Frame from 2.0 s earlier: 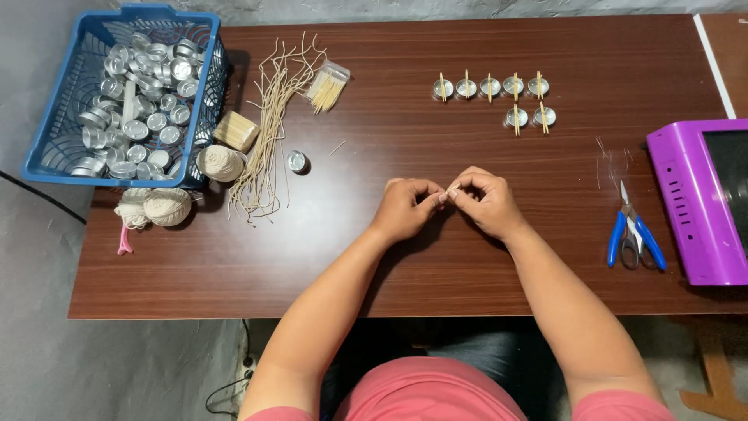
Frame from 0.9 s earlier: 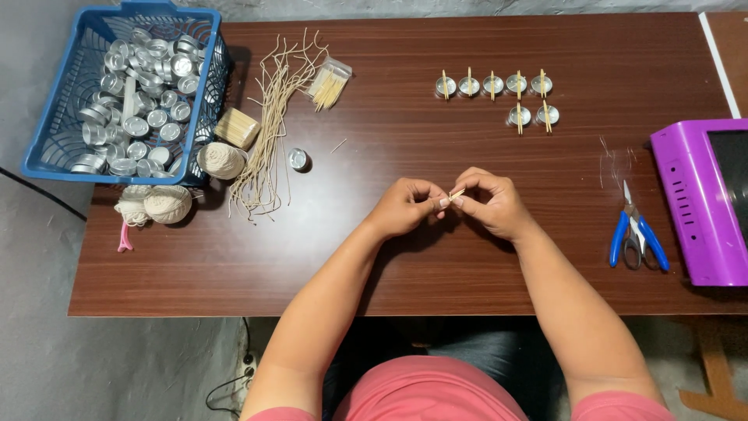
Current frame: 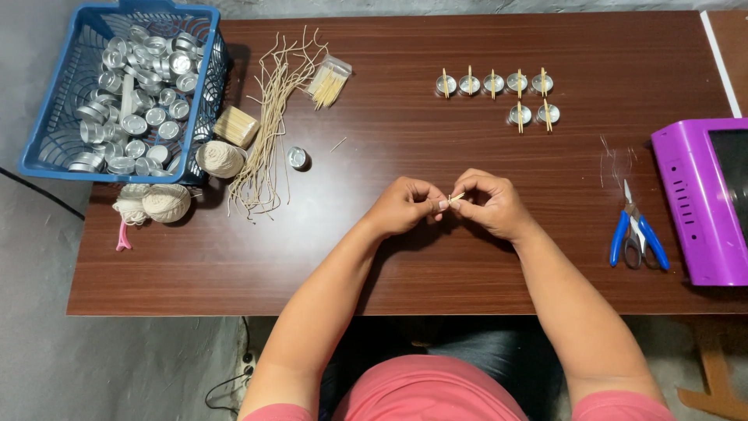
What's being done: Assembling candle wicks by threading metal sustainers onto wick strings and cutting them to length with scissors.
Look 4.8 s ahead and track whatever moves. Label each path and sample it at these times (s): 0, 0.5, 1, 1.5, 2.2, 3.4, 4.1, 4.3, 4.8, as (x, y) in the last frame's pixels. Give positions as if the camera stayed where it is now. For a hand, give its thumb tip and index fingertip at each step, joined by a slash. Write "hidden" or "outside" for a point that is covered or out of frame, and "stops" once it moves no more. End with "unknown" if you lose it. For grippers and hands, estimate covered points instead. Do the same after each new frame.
pair of toothpicks clamping a wick: (452, 200) (451, 188) (447, 171) (459, 158) (453, 160) (440, 176) (446, 163) (444, 168) (439, 179)
aluminium tealight cup: (298, 157) (298, 157) (298, 157) (298, 157) (296, 151) (436, 173) stops
left hand: (447, 205)/(447, 210) (448, 193)/(452, 196) (445, 174)/(445, 171) (400, 165)/(397, 152) (301, 166)/(290, 137) (440, 193)/(427, 136) (423, 182)/(418, 158) (443, 180)/(443, 169) (442, 184)/(444, 182)
right hand: (449, 205)/(451, 198) (451, 194)/(453, 183) (440, 188)/(443, 196) (453, 174)/(452, 182) (446, 176)/(447, 181) (445, 194)/(443, 198) (444, 185)/(441, 188) (443, 191)/(439, 190) (450, 176)/(444, 168)

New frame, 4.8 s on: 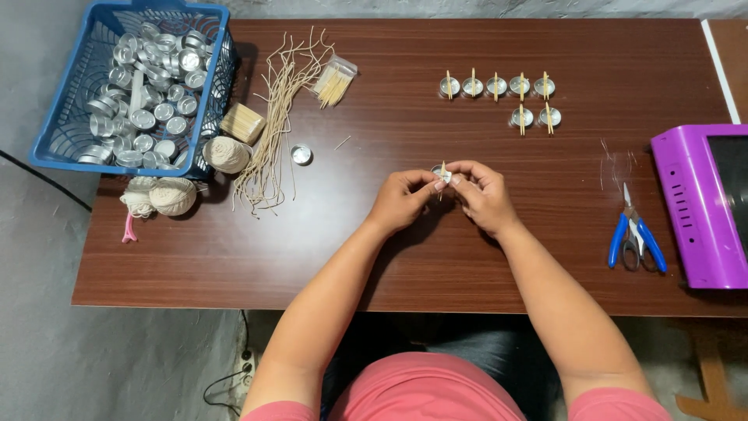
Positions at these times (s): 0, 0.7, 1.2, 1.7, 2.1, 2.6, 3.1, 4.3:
pair of toothpicks clamping a wick: (442, 179) (441, 175) (444, 171) (444, 170) (443, 175) (440, 174) (440, 174) (458, 160)
aluminium tealight cup: (442, 174) (441, 175) (443, 175) (443, 175) (441, 176) (439, 174) (439, 173) (458, 158)
left hand: (444, 184)/(446, 182) (439, 183)/(442, 180) (442, 178)/(443, 176) (444, 179)/(445, 176) (428, 182)/(430, 175) (430, 191)/(424, 177) (431, 191)/(424, 173) (452, 173)/(445, 157)
right hand: (453, 177)/(447, 169) (453, 179)/(448, 179) (445, 194)/(442, 194) (443, 189)/(441, 192) (446, 190)/(445, 193) (449, 190)/(447, 194) (447, 191)/(446, 193) (482, 179)/(480, 172)

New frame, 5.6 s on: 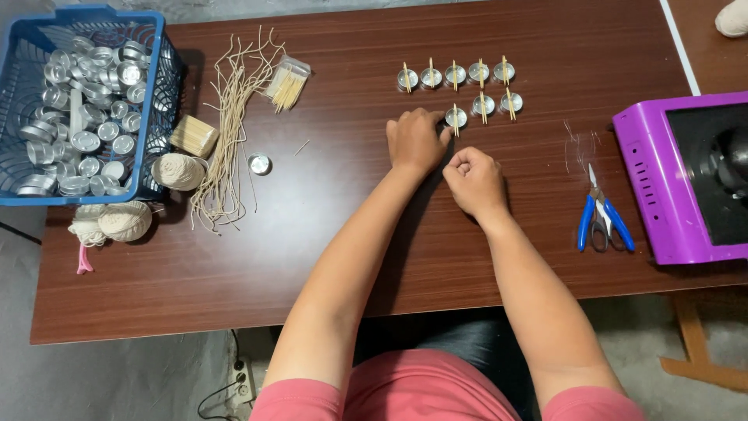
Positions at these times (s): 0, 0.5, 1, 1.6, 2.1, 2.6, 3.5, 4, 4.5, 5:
short wick piece: (302, 147) (302, 147) (302, 147) (302, 147) (302, 147) (335, 159) (403, 182) (410, 187) (432, 168) (435, 169)
left hand: (449, 132)/(442, 118) (452, 124)/(445, 114) (443, 129)/(447, 120) (443, 131)/(447, 121) (417, 167)/(422, 162) (302, 151)/(301, 153) (409, 186)/(401, 173) (410, 191)/(401, 184) (329, 129)/(322, 129) (282, 114)/(276, 114)
right hand: (455, 172)/(452, 169) (453, 171)/(450, 168) (457, 157)/(469, 129) (457, 154)/(466, 126) (471, 158)/(483, 147) (470, 159)/(480, 152) (412, 176)/(407, 172) (415, 178)/(412, 180) (438, 154)/(435, 151) (437, 155)/(433, 152)

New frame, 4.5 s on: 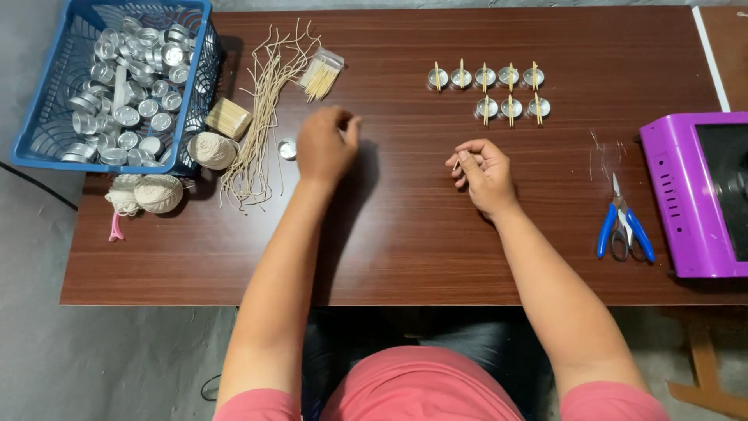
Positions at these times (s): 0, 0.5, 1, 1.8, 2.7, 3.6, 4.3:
short wick piece: (456, 165) (459, 166) (459, 164) (452, 168) (429, 174) (446, 168) (445, 176)
pair of wooden toothpicks: hidden hidden (302, 94) (446, 161) (427, 175) (434, 176) (441, 181)
left hand: (358, 120)/(351, 121) (310, 105)/(305, 105) (292, 99)/(287, 101) (434, 174)/(430, 171) (427, 186)/(428, 180) (432, 184)/(436, 179) (437, 192)/(442, 190)
right hand: (462, 152)/(458, 150) (461, 153)/(457, 150) (460, 153)/(456, 150) (451, 164)/(447, 150) (432, 178)/(428, 174) (449, 165)/(448, 158) (446, 168)/(444, 164)

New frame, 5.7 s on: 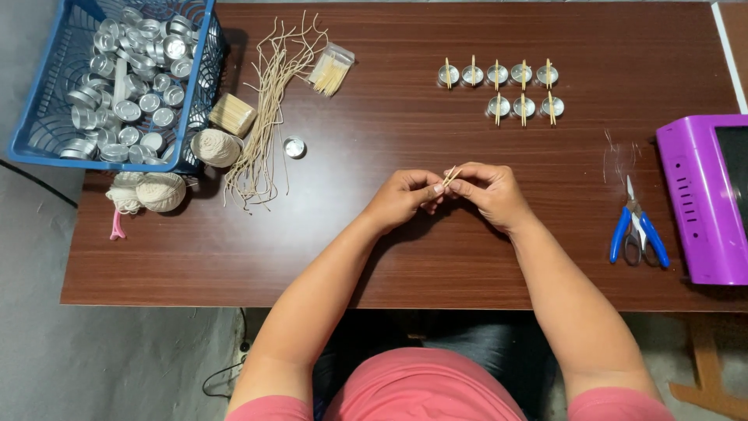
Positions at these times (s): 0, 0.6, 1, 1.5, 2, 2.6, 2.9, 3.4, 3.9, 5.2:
pair of wooden toothpicks: (448, 181) (448, 184) (447, 185) (449, 187) (450, 190) (450, 199) (451, 193) (450, 181) (451, 188) (448, 181)
left hand: (444, 187)/(448, 192) (445, 193)/(446, 200) (445, 192)/(445, 204) (447, 195)/(449, 207) (446, 196)/(454, 203) (448, 198)/(456, 203) (448, 197)/(453, 201) (445, 190)/(452, 191) (444, 194)/(451, 199) (445, 189)/(452, 190)
right hand: (448, 184)/(448, 176) (446, 185)/(445, 186) (442, 189)/(441, 187) (444, 188)/(443, 189) (447, 190)/(446, 192) (453, 192)/(450, 191) (452, 190)/(449, 191) (445, 184)/(444, 182) stops

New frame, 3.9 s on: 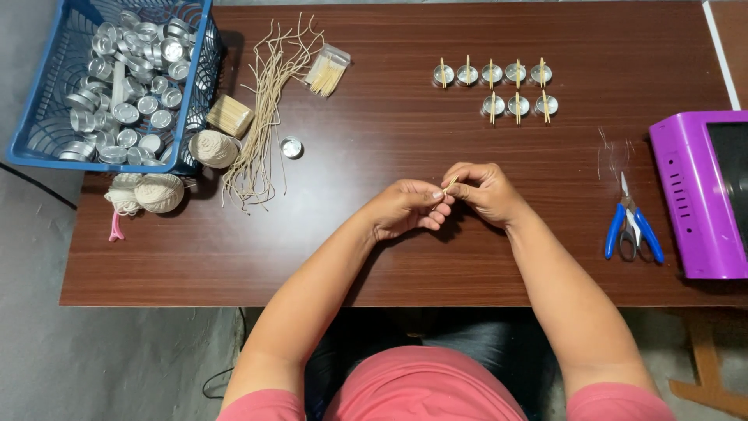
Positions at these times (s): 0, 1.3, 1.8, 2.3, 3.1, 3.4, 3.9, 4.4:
right hand: (445, 188)/(442, 188) (445, 183)/(441, 186) (446, 180)/(445, 183) (447, 181)/(442, 181) (613, 173)/(607, 182) (604, 178)/(598, 185) (577, 202)/(572, 193) (498, 277)/(503, 266)

